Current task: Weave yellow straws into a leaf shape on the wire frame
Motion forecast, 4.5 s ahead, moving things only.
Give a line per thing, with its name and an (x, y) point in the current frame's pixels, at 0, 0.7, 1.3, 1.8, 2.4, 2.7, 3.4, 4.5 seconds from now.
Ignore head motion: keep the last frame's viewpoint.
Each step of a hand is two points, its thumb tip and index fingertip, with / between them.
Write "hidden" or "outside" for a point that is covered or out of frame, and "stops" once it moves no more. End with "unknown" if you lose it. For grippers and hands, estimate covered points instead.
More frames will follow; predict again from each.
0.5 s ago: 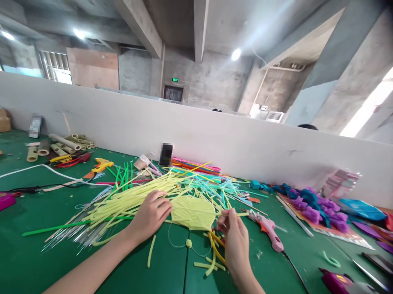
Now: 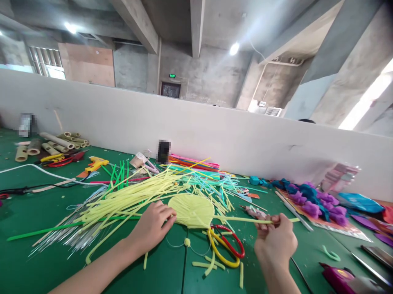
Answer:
yellow pipe-cleaner straw: (249, 220) (230, 232) (208, 230) (193, 234) (189, 225) (188, 228) (185, 228) (187, 225)
left hand: (174, 216)/(176, 219) (181, 232)/(184, 230) (173, 215)/(172, 219) (174, 213)/(175, 218) (171, 208)/(169, 217) (176, 217)/(170, 229) (180, 218)/(183, 221) (188, 230)/(185, 226)
right hand: (276, 213)/(276, 223) (256, 208)/(250, 222) (229, 209)/(229, 226) (215, 213)/(208, 227) (199, 223)/(195, 224) (197, 224)/(190, 222) (193, 225)/(194, 227) (186, 226)/(186, 232)

